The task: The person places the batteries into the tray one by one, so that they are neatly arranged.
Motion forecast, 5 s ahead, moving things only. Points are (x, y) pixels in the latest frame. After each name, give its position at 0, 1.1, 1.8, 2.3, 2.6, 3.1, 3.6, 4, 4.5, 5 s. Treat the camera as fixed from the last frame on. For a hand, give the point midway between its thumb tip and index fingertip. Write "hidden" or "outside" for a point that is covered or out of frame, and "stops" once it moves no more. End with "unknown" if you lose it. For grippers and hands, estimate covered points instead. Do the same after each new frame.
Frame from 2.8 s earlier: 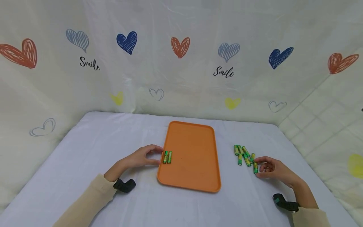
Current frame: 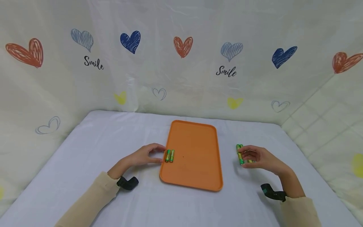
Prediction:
green and yellow battery: (241, 159) (220, 154) (209, 153) (198, 152) (192, 153) (183, 154) (179, 156) (176, 156) stops
right hand: (246, 159) (226, 155) (214, 154) (203, 153) (196, 155) (188, 155) (183, 156) (181, 156) (178, 157) (177, 157)

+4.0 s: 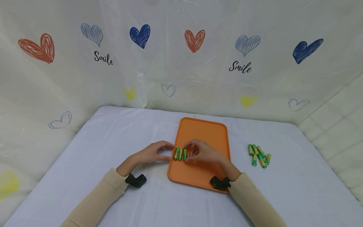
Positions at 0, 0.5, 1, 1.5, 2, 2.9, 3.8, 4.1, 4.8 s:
right hand: (190, 155) (186, 156) (186, 156) (189, 155) (194, 153) (213, 151) (239, 152) (250, 152) (269, 153)

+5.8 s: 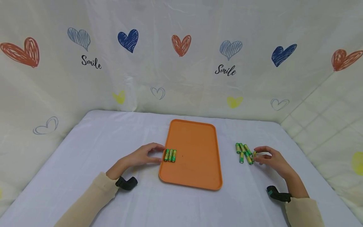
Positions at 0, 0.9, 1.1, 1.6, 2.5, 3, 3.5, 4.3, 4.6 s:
green and yellow battery: (254, 156) (254, 156) (254, 156) (255, 154) (242, 151) (230, 149) (220, 148) (205, 146) (198, 146)
right hand: (259, 154) (259, 157) (259, 156) (259, 154) (247, 151) (235, 150) (226, 149) (211, 146) (203, 147)

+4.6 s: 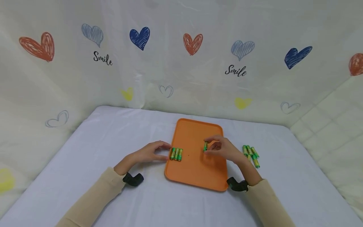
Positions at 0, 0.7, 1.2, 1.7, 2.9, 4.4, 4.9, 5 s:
green and yellow battery: (206, 146) (191, 151) (186, 153) (184, 155) stops
right hand: (210, 147) (196, 151) (190, 154) (187, 156) (189, 155) (193, 152) (200, 149) (202, 149)

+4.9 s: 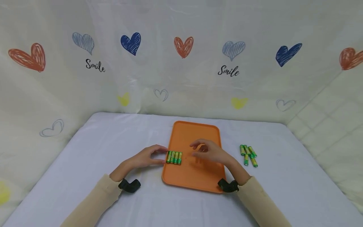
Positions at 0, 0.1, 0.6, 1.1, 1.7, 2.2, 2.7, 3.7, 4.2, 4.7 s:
right hand: (196, 151) (198, 151) (209, 151) (221, 152) (239, 154) (252, 155) (260, 156) (260, 162) stops

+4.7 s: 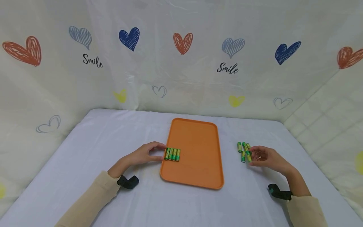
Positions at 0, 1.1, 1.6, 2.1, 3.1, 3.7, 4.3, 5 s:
green and yellow battery: (249, 156) (230, 151) (219, 149) (210, 148) (189, 150) (185, 153) (182, 154) (181, 155)
right hand: (255, 158) (236, 153) (225, 151) (216, 149) (194, 152) (190, 154) (187, 156) (187, 155)

